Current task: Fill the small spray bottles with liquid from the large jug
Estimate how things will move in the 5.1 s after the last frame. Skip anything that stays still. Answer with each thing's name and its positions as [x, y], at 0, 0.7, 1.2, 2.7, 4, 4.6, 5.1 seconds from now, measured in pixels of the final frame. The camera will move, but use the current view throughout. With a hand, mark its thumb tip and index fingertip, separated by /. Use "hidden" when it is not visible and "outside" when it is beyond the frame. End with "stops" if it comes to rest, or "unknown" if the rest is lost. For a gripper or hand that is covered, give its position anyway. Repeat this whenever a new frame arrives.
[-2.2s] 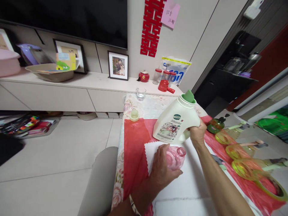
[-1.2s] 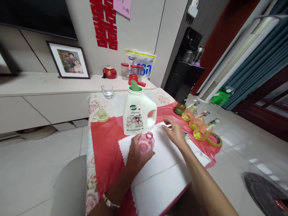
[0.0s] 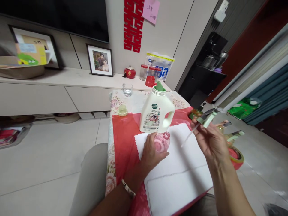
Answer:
grey and green spray head: [207, 118] [178, 125] [169, 134] [165, 133] [168, 132] stops
left hand: [165, 153]/[157, 134] [164, 153]/[158, 133] [165, 151]/[159, 134] [161, 148]/[161, 136] stops
right hand: [201, 122]/[201, 117] [175, 129]/[176, 121] [167, 138]/[168, 130] [167, 139]/[168, 135] stops

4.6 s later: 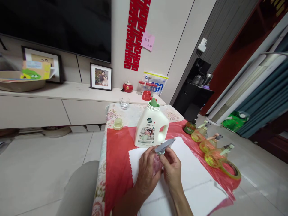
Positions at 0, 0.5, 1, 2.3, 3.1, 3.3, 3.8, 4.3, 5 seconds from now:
grey and green spray head: [164, 146] [164, 146] [165, 147] [165, 146] [165, 147] [165, 147] [165, 146] [164, 146] [172, 152]
left hand: [156, 164]/[157, 149] [156, 165]/[157, 150] [157, 165]/[157, 149] [157, 164]/[157, 149] [157, 163]/[157, 149] [156, 163]/[156, 149] [157, 163]/[155, 149] [157, 163]/[154, 149] [160, 175]/[157, 151]
right hand: [160, 154]/[162, 146] [161, 153]/[161, 147] [159, 154]/[161, 149] [159, 154]/[160, 149] [158, 153]/[158, 150] [157, 152]/[159, 151] [158, 153]/[159, 151] [159, 154]/[161, 149] [178, 156]/[177, 147]

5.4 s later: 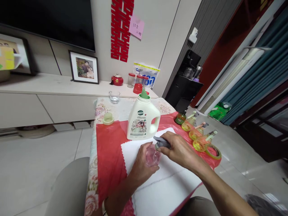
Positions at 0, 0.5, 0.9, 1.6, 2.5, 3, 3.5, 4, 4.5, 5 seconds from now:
pink spray bottle: [153, 156] [153, 156] [153, 156] [173, 137] [171, 116] stops
grey and green spray head: [162, 143] [159, 146] [159, 145] [181, 121] [179, 111] [179, 108] stops
right hand: [161, 148]/[161, 146] [163, 148]/[152, 133] [160, 149]/[150, 135] [182, 128]/[178, 122] [173, 109]/[175, 108] [169, 124]/[165, 121] [155, 169]/[147, 165] [162, 165]/[155, 165] [158, 162]/[153, 162] [169, 152]/[179, 139]

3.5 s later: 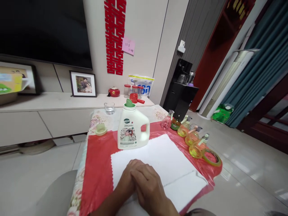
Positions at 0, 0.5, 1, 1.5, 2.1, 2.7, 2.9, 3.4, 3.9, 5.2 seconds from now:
left hand: [143, 168]/[145, 173] [145, 173]/[147, 172] [141, 169]/[145, 168] [135, 165]/[133, 148] [131, 166]/[134, 148] [131, 166]/[133, 148] [131, 166]/[134, 148] [131, 167]/[134, 148] [131, 167]/[134, 148] [132, 169]/[137, 148]
right hand: [138, 179]/[130, 174] [148, 175]/[140, 175] [145, 172]/[139, 172] [156, 160]/[165, 145] [154, 163]/[158, 147] stops

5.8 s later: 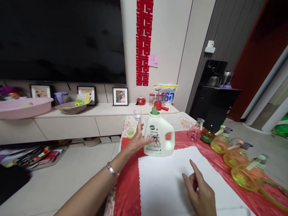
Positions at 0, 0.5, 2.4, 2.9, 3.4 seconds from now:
large white detergent jug: [158, 134] [159, 135] [173, 154] stops
left hand: [155, 139]/[140, 120] [159, 139]/[152, 129] [167, 169]/[159, 150] [163, 164]/[160, 150] [157, 161]/[157, 147]
right hand: [185, 176]/[191, 161] [193, 173]/[197, 161] unknown

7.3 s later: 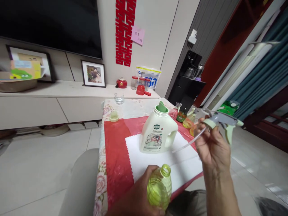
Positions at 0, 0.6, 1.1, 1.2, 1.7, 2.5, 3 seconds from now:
yellow spray bottle: [159, 188] [157, 175] [173, 165] [176, 162] [189, 151] [188, 118] [188, 115]
grey and green spray head: [222, 122] [179, 136] hidden hidden hidden hidden hidden
left hand: [164, 212]/[162, 172] [164, 194]/[158, 159] [181, 184]/[173, 149] [185, 182]/[175, 148] [174, 162]/[176, 147] [175, 175]/[173, 163] [175, 176]/[174, 163]
right hand: [213, 124]/[209, 121] [175, 135]/[175, 135] [186, 153]/[179, 145] [190, 172]/[178, 148] [183, 161]/[190, 136] [182, 124]/[183, 103] [183, 121]/[181, 99]

